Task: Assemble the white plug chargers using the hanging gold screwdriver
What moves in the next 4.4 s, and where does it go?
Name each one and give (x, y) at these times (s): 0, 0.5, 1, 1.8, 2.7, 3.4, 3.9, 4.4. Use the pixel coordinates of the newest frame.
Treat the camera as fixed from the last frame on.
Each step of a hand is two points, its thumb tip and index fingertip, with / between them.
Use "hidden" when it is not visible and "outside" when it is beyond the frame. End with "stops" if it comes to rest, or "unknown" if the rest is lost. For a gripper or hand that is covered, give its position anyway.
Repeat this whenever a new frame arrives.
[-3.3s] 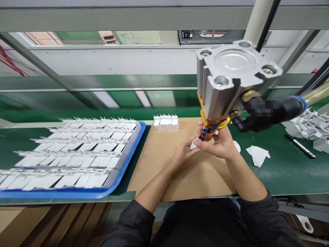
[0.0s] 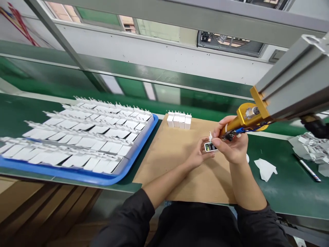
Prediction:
gold screwdriver with silver air cylinder: (252, 115) (261, 123) (262, 125) stops
right hand: (210, 140)/(221, 125) (212, 143)/(220, 128) (209, 146)/(223, 129) (211, 145)/(225, 129) stops

